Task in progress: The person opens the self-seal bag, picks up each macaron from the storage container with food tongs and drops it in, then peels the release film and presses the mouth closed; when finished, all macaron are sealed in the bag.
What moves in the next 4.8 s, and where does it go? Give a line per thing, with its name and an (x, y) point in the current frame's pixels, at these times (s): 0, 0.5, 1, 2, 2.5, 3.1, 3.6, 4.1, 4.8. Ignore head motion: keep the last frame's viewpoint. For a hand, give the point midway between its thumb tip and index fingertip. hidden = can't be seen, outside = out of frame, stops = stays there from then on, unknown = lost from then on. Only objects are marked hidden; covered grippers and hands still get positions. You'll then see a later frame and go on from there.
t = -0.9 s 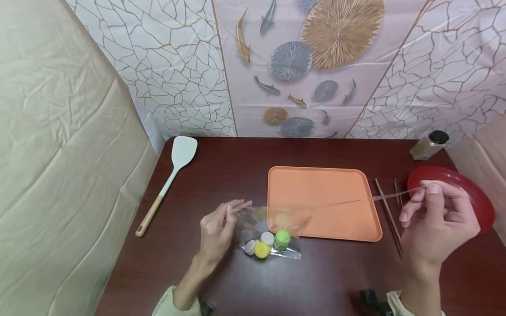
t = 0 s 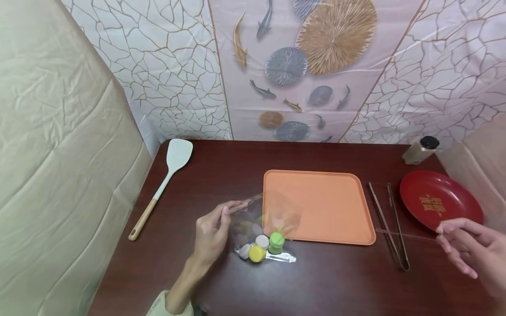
clear self-seal bag of macarons: (267, 229) (266, 229) (267, 227) (266, 232) (265, 234) (266, 233) (263, 231) (262, 235) (255, 234)
thin release film strip: (406, 234) (392, 225) (378, 212) (375, 205) stops
left hand: (240, 205) (240, 204) (241, 203) (243, 206) (241, 207) (238, 210) (235, 200) (238, 209) (228, 210)
right hand: (445, 226) (409, 202) (376, 185) (287, 204) (292, 206) (302, 213) (285, 209) (263, 219) (289, 220)

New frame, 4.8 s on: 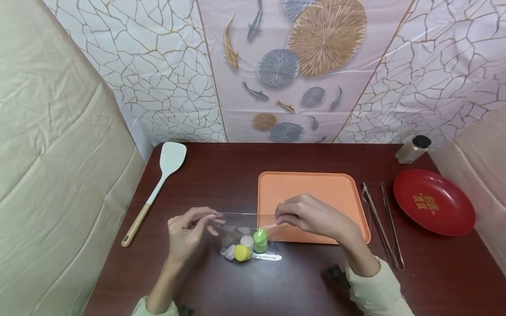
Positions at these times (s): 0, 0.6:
clear self-seal bag of macarons: (249, 237) (229, 212)
left hand: (222, 213) (206, 186)
right hand: (282, 222) (260, 183)

